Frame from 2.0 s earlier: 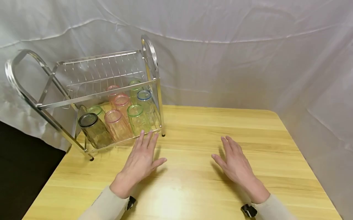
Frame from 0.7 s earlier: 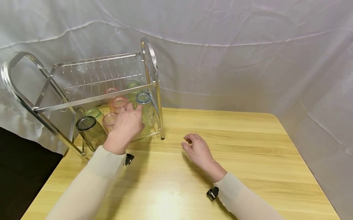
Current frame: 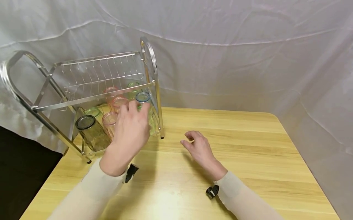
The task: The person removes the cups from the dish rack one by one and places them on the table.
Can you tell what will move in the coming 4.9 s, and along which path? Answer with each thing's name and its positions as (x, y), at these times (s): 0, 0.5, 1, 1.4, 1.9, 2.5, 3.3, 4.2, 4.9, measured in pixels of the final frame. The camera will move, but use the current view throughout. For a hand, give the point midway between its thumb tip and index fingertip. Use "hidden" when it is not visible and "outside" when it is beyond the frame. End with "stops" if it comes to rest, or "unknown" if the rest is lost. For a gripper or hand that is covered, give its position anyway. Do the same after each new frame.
green translucent cup: (146, 122) (168, 132) (179, 140) (184, 143) (186, 143) (190, 139) (198, 121) (193, 117) (192, 116)
left hand: (148, 117) (165, 127) (171, 134) (173, 138) (176, 139) (171, 136) (158, 136) (158, 137) unknown
right hand: (184, 138) (193, 132) (198, 132) (200, 132) (202, 134) (204, 131) (199, 113) (194, 108) (192, 107)

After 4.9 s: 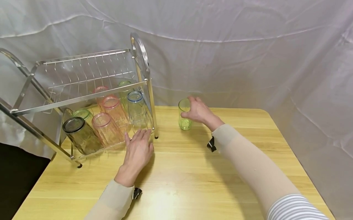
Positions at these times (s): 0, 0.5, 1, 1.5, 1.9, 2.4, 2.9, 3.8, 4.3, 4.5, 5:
blue translucent cup: (138, 109) (138, 109) (138, 109) (140, 109) (140, 109) (140, 112) (140, 118) (139, 128) (152, 134) (163, 136) (175, 140)
right hand: (186, 105) (186, 105) (187, 105) (186, 106) (186, 106) (186, 106) (187, 106) (187, 105) (196, 103) (199, 107) (199, 122)

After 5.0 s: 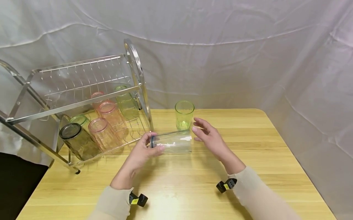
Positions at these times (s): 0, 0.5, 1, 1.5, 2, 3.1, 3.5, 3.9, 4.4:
blue translucent cup: (172, 142) (178, 143) (179, 143) (191, 139) (210, 126) (205, 117) stops
left hand: (162, 141) (168, 143) (171, 142) (152, 137) (151, 142) (151, 143) unknown
right hand: (194, 123) (190, 139) (190, 140) (201, 133) (214, 118) (204, 108) stops

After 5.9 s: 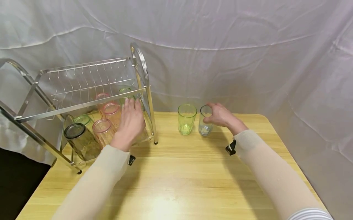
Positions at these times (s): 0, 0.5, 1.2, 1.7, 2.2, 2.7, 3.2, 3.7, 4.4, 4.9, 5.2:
green translucent cup: (129, 98) (129, 103) (130, 104) (133, 107) (134, 109) (137, 116) (137, 126) (142, 136) (171, 140) (178, 143) (179, 144)
left hand: (139, 106) (135, 101) (134, 97) (135, 102) (136, 106) (138, 113) (133, 121) (139, 132) (158, 140) (165, 141) (167, 142)
right hand: (207, 112) (207, 112) (207, 112) (207, 112) (208, 112) (208, 112) (209, 110) (210, 110) (200, 123) (191, 138) (191, 140)

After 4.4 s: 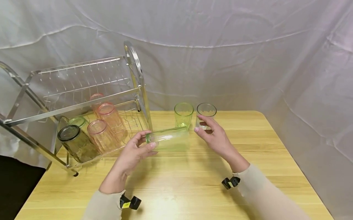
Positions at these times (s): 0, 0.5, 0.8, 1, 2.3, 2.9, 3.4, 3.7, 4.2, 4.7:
green translucent cup: (168, 139) (174, 143) (175, 144) (176, 144) (214, 134) (227, 125) (227, 122) (225, 120) stops
left hand: (155, 139) (162, 141) (164, 141) (166, 141) (145, 143) stops
right hand: (197, 122) (187, 136) (188, 139) (188, 139) (216, 127) (228, 116) (227, 112) (225, 112) stops

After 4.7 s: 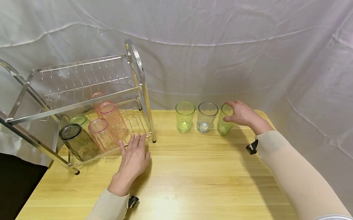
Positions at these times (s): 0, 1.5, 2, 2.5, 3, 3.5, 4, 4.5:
pink translucent cup: (104, 135) (104, 135) (104, 135) (104, 135) (106, 137) (108, 137) (109, 135) (115, 136)
left hand: (148, 143) (148, 143) (148, 142) (137, 129) (116, 119) (113, 129) (112, 127) (116, 129)

